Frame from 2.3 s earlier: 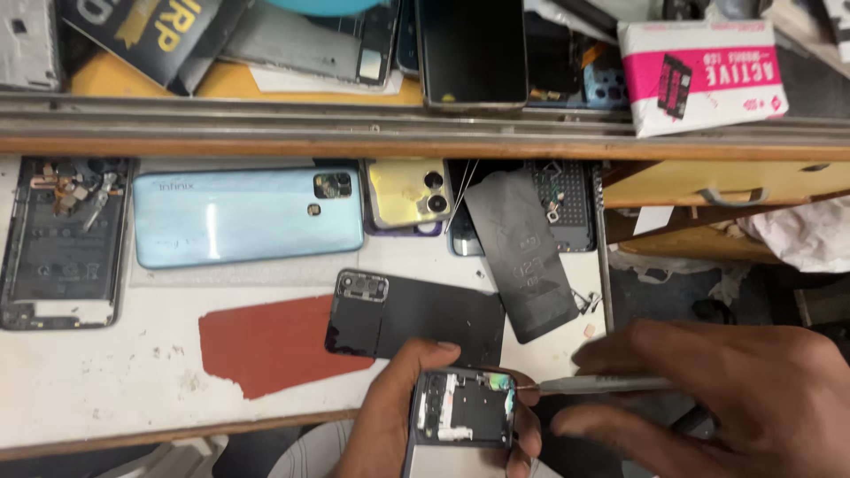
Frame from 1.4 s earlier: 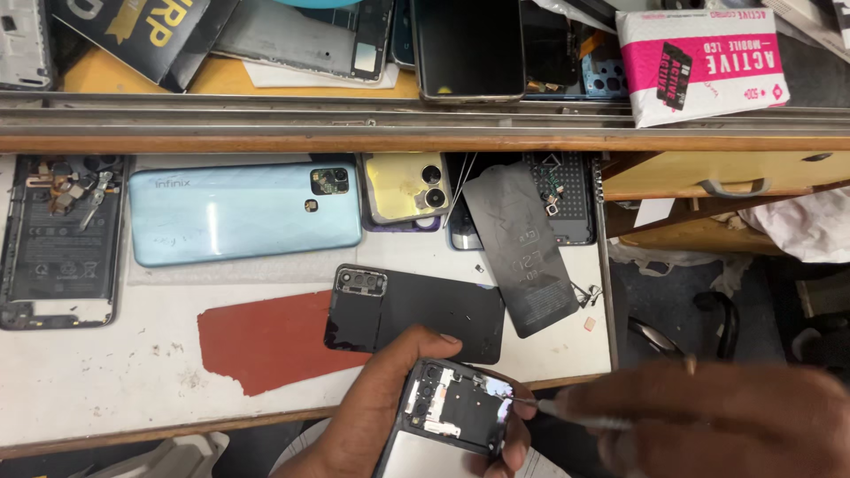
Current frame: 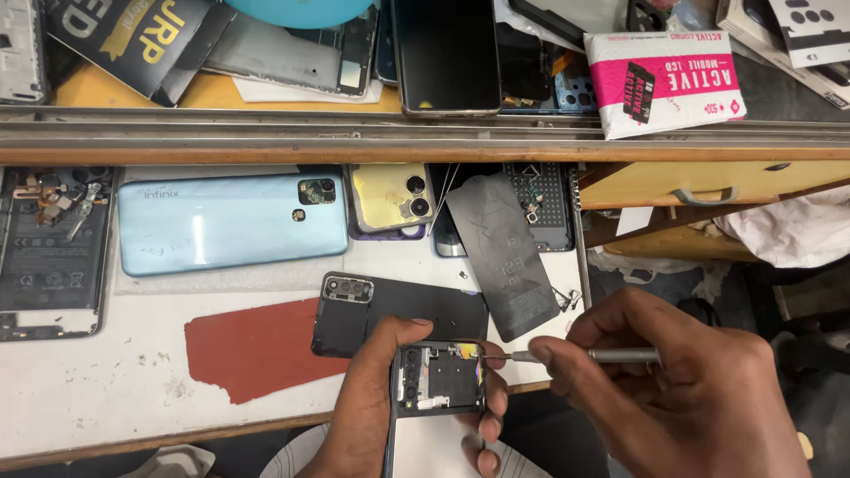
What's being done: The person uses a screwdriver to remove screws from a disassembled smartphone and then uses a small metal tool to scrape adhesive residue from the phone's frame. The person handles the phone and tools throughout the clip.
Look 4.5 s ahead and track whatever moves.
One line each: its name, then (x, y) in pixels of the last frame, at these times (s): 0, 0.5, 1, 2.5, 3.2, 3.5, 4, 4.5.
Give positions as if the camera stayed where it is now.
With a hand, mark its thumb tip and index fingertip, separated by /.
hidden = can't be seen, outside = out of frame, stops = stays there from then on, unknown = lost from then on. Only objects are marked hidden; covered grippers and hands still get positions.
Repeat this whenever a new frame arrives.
opened smartphone with silver battery: (437, 417) (438, 420) (443, 424) (432, 419) (457, 417) (444, 416) (427, 403) (423, 401)
silver screwdriver with red cap: (584, 356) (583, 357) (588, 369) (589, 367) (627, 365) (609, 363) (572, 342) (566, 340)
left hand: (419, 321)/(496, 361) (421, 328)/(499, 371) (429, 329)/(498, 371) (419, 321)/(493, 360) (448, 318)/(518, 360) (436, 315)/(506, 357) (416, 309)/(486, 348) (409, 307)/(478, 343)
right hand: (571, 359)/(589, 356) (571, 395)/(580, 359) (564, 394)/(580, 370) (589, 390)/(602, 352) (622, 353)/(652, 341) (607, 346)/(631, 330) (583, 345)/(598, 320) (585, 350)/(609, 323)

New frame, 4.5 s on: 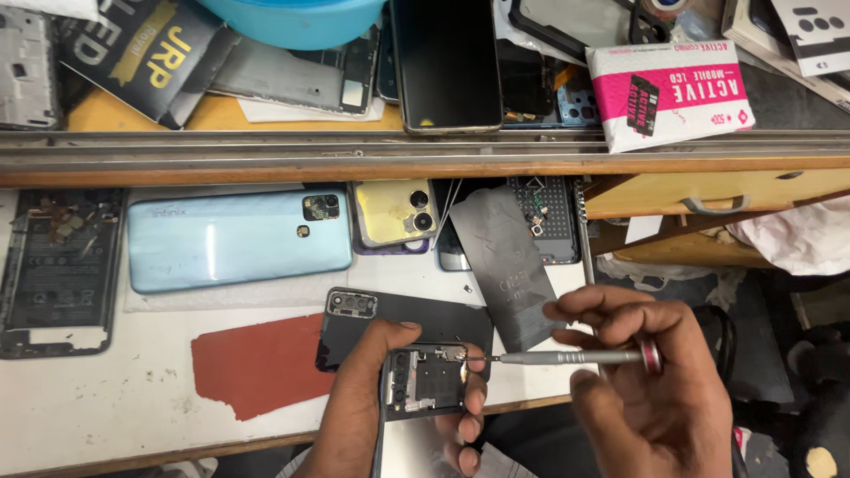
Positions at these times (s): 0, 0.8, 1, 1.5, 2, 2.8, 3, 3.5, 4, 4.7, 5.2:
opened smartphone with silver battery: (422, 418) (424, 419) (426, 422) (427, 425) (434, 426) (439, 425) (442, 426) (434, 424) (434, 428) (437, 426) (365, 405)
silver screwdriver with red cap: (564, 357) (625, 350) (605, 369) (597, 402) (590, 389) (581, 365) (578, 380) (588, 390) (671, 410) (713, 369) (594, 320)
left hand: (408, 324)/(477, 359) (401, 323)/(487, 357) (401, 325)/(492, 357) (400, 328)/(485, 355) (410, 330)/(495, 360) (416, 329)/(496, 361) (418, 328)/(494, 360) (411, 327)/(494, 360) (403, 331)/(503, 361) (405, 325)/(508, 350) (325, 319)/(421, 323)
right hand: (583, 367)/(607, 340) (645, 335)/(684, 326) (627, 347)/(675, 341) (594, 376)/(644, 377) (583, 368)/(630, 373) (567, 347)/(597, 321) (565, 353)/(593, 339) (603, 361)/(632, 352) (751, 367)/(735, 335) (666, 377)/(660, 365) (592, 314)/(601, 318)

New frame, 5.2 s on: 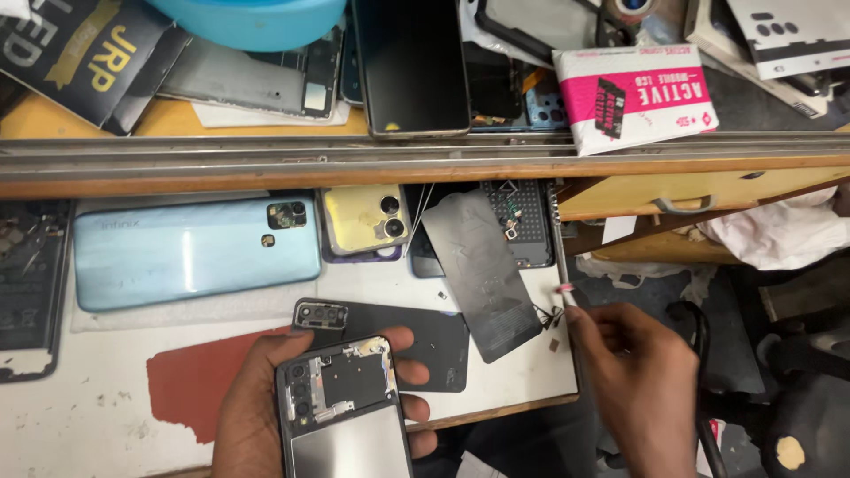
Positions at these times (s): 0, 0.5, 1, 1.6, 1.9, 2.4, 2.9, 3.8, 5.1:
opened smartphone with silver battery: (343, 420) (349, 413) (353, 414) (357, 415) (358, 418) (382, 424) (407, 434) (398, 436) (297, 415)
silver screwdriver with red cap: (578, 323) (578, 306) (599, 331) (634, 349) (657, 342) (582, 351) (550, 372) (592, 322) (561, 280)
SIM card tray: (542, 315) (542, 315) (551, 314) (567, 318) (554, 326) (534, 340) (496, 377) (482, 387) (384, 321)
SIM ejector pin: (555, 316) (557, 310) (560, 305) (551, 313) (547, 317) (539, 325) (509, 367) (546, 299) hidden
left hand: (300, 331)/(402, 331) (306, 337)/(407, 337) (318, 338)/(410, 343) (321, 344)/(411, 348) (323, 342)/(423, 347) (352, 346)/(449, 357) (385, 365)/(473, 377) (373, 356)/(457, 375) (257, 359)/(352, 347)
right hand: (575, 317)/(585, 321) (583, 291)/(574, 304) (558, 328)/(570, 317) (584, 341)/(587, 337) (596, 316)/(600, 312) (544, 362)/(546, 366) (514, 376)/(506, 361) (555, 304)/(553, 310) (548, 259)/(565, 256)

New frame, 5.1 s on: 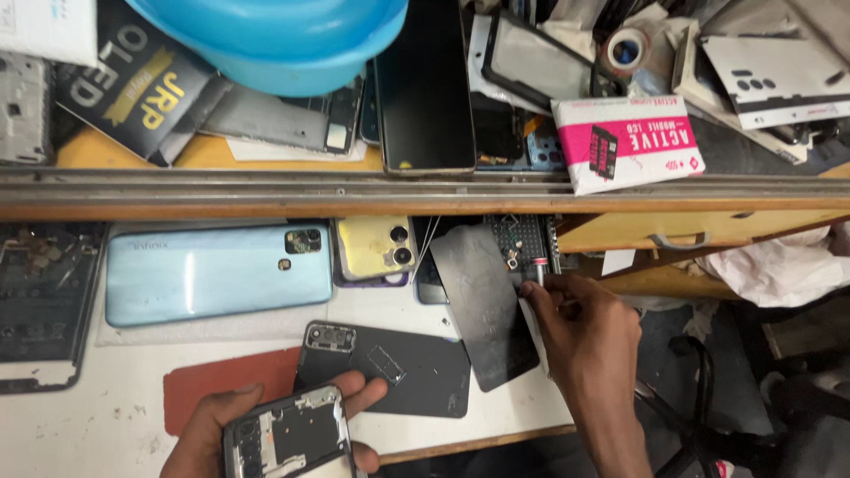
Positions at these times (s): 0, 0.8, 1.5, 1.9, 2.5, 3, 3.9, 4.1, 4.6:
opened smartphone with silver battery: (292, 443) outside outside outside outside (227, 467) (343, 455) (338, 457) (336, 458)
black phone back cover: (382, 369) (382, 369) (374, 361) (391, 336) (401, 339) stops
dark grey ESD screen protector sheet: (483, 307) (483, 307) (463, 279) (458, 263) (474, 267) (491, 277) stops
small flat metal pry blade: hidden hidden hidden hidden hidden hidden hidden (495, 360) (503, 376)
left hand: (254, 388)/(346, 375) (32, 445)/(182, 412) (108, 434)/(226, 407) (114, 428)/(232, 404) (120, 422)/(234, 402) (195, 407)/(284, 406) (316, 398)/(357, 391) (313, 398)/(358, 380) (310, 398)/(360, 389)
right hand: (529, 288)/(545, 285) (534, 305)/(536, 299) (400, 416)/(411, 300) (410, 392)/(424, 266) (414, 391)/(423, 283) (524, 346)/(543, 289) (523, 360)/(516, 341) (502, 389)/(494, 363) (514, 398)/(521, 388)

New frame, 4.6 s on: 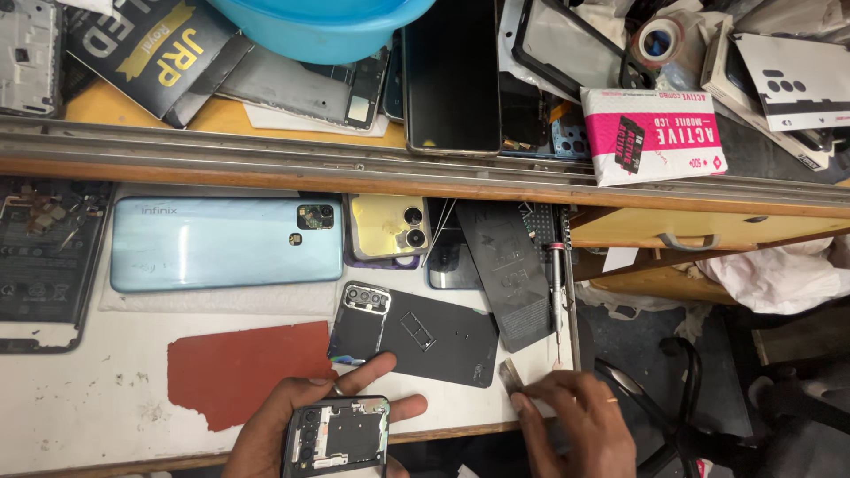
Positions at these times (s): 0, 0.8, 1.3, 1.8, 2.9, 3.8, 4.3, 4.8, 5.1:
opened smartphone with silver battery: (336, 445) (370, 456) (397, 442) (398, 449) (403, 437) (409, 420) (401, 427) (375, 435) (399, 449)
small flat metal pry blade: (511, 377) (489, 436) (459, 424) (455, 427) (449, 411) (497, 372) hidden hidden hidden
left hand: (313, 381)/(364, 376) (342, 374)/(426, 385) (422, 423)/(426, 395) (430, 441)/(432, 406) (441, 421)/(438, 395) (430, 390)/(431, 369) (419, 395)/(423, 375) (398, 396)/(404, 374) (424, 418)/(427, 370)
right hand: (521, 400)/(529, 391) (499, 441)/(508, 419) (464, 436)/(484, 423) (474, 434)/(491, 422) (471, 436)/(471, 418) (491, 404)/(484, 362) (435, 407)/(440, 391) (482, 354)/(480, 336) (469, 404)/(472, 390)

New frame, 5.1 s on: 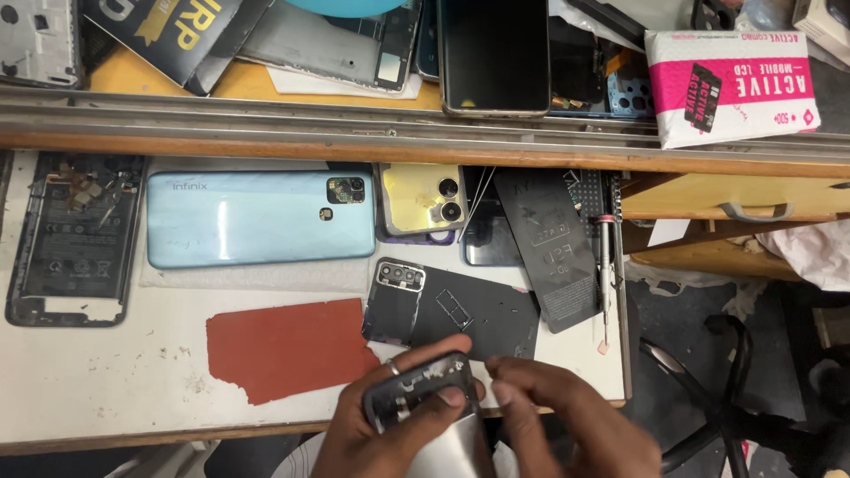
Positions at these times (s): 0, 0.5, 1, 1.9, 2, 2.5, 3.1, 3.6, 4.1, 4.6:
opened smartphone with silver battery: (432, 425) (440, 430) (431, 426) (436, 435) (434, 435) (429, 444) (432, 442) (433, 451) (435, 444) (441, 451)
small flat metal pry blade: hidden (481, 390) (475, 382) (493, 380) (490, 378) (502, 393) (501, 394) (505, 411) (503, 396) (519, 406)
left hand: (458, 395)/(460, 345) (473, 405)/(474, 354) (468, 398)/(462, 354) (474, 398)/(478, 379) (471, 401)/(477, 379) (480, 422)/(487, 411) (480, 419)/(488, 399) (495, 432)/(499, 436) (484, 417)/(492, 405) (496, 429)/(499, 434)
right hand: (505, 383)/(508, 368) (497, 433)/(496, 410) (481, 416)/(488, 396) (505, 399)/(517, 380) (506, 400)/(510, 381) (518, 405)/(514, 389) (522, 403)/(525, 391) (531, 419)/(519, 411) (517, 412)/(521, 397) (536, 410)/(528, 396)

